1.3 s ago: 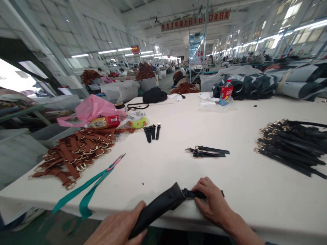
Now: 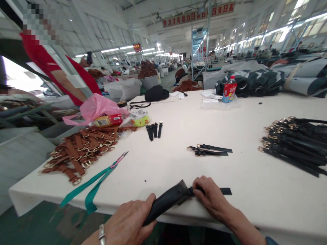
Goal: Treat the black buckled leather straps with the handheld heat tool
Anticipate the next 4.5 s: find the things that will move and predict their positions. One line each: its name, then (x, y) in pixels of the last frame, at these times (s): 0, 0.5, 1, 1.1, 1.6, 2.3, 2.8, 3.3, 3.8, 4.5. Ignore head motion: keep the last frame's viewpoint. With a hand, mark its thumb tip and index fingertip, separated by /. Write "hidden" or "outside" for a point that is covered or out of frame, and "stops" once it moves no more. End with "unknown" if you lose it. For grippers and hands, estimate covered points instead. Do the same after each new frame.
black handheld heat tool: (166, 200) (167, 199) (168, 196) (165, 199) (173, 197) (173, 195) (169, 196) (169, 198) (183, 194) (180, 193)
left hand: (150, 221)/(154, 200) (153, 216)/(160, 196) (153, 212)/(160, 194) (151, 214)/(158, 195) (152, 213)/(160, 195) (154, 212)/(159, 198) (157, 211)/(160, 198) (153, 216)/(156, 201) (171, 207)/(174, 195) (167, 207)/(170, 195)
right hand: (196, 191)/(196, 194) (196, 184)/(194, 187) (204, 196)/(195, 181) (203, 197)/(195, 181) (203, 195)/(195, 180) (203, 196)/(195, 179) (205, 197)/(197, 184) (210, 197)/(205, 193) stops

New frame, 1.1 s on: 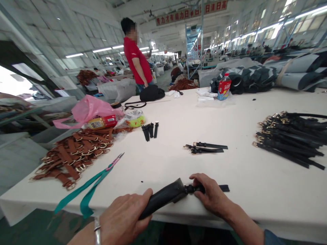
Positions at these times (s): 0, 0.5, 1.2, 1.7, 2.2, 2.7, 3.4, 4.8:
black handheld heat tool: (162, 198) (171, 196) (170, 194) (167, 195) (166, 198) (181, 193) (178, 192) (169, 191)
left hand: (149, 214)/(155, 194) (150, 212)/(158, 195) (151, 211)/(156, 198) (154, 210)/(157, 197) (150, 216)/(153, 201) (168, 206)/(171, 194) (164, 206)/(167, 194) (155, 207)/(158, 193)
right hand: (201, 195)/(192, 180) (201, 193)/(193, 178) (201, 194)/(192, 177) (202, 195)/(194, 182) (207, 194)/(203, 190) (209, 195)/(203, 189) (210, 194)/(204, 189) (208, 188)/(201, 187)

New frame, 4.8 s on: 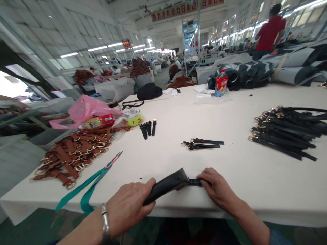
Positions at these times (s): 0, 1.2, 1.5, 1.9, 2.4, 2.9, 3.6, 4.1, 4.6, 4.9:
black handheld heat tool: (165, 186) (168, 194) (176, 192) (178, 194) (178, 199) (176, 200) (178, 185) (163, 182) (160, 178) (155, 184)
left hand: (151, 201)/(154, 188) (154, 210)/(159, 195) (161, 209)/(167, 196) (161, 210)/(168, 198) (162, 215)/(167, 202) (160, 214)/(165, 201) (165, 201)/(168, 192) (151, 199)/(151, 188) (150, 193)/(150, 187) (143, 204)/(143, 193)

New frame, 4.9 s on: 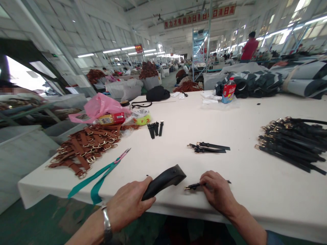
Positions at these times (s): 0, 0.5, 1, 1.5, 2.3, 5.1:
black handheld heat tool: (163, 180) (170, 196) (176, 188) (173, 189) (173, 190) hidden
left hand: (152, 198)/(152, 188) (155, 213)/(158, 197) (166, 200)/(167, 190) (158, 202)/(161, 191) (161, 206)/(162, 193) unknown
right hand: (205, 187)/(202, 188) (207, 193)/(202, 188) (212, 195)/(202, 178) (215, 195)/(203, 180) (211, 193)/(204, 186) (202, 161)/(200, 159)

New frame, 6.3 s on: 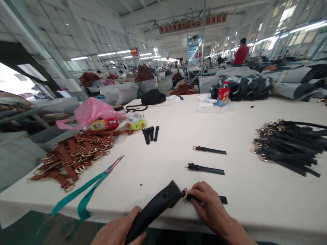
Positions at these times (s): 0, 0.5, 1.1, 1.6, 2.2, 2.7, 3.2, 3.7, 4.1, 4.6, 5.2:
black handheld heat tool: hidden hidden (170, 206) (175, 205) (171, 204) (166, 200) (173, 196) (155, 205) (166, 204) (167, 205) (159, 210)
right hand: (194, 199)/(186, 196) (195, 202)/(187, 194) (203, 201)/(196, 197) (208, 203)/(199, 184) (210, 203)/(200, 180) (207, 203)/(199, 192) (203, 200)/(200, 198) (202, 200)/(198, 203) stops

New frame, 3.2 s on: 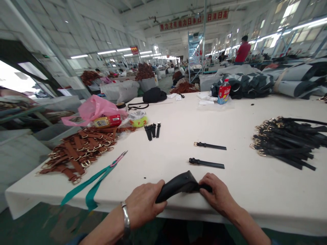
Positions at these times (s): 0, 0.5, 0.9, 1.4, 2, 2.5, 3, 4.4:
black handheld heat tool: (175, 186) (158, 194) (168, 193) (170, 194) (163, 199) (165, 200) (165, 194) (185, 188)
left hand: (162, 202)/(163, 193) (145, 213)/(147, 201) (153, 210)/(157, 197) (151, 211)/(157, 197) (148, 214)/(154, 201) (148, 216)/(154, 201) (152, 210)/(154, 198) (174, 202)/(173, 193)
right hand: (203, 190)/(200, 188) (202, 190)/(199, 193) (202, 191)/(200, 194) (202, 192)/(200, 194) (201, 192)/(200, 194) (204, 191)/(200, 189) (205, 192)/(202, 189) (211, 195)/(207, 191)

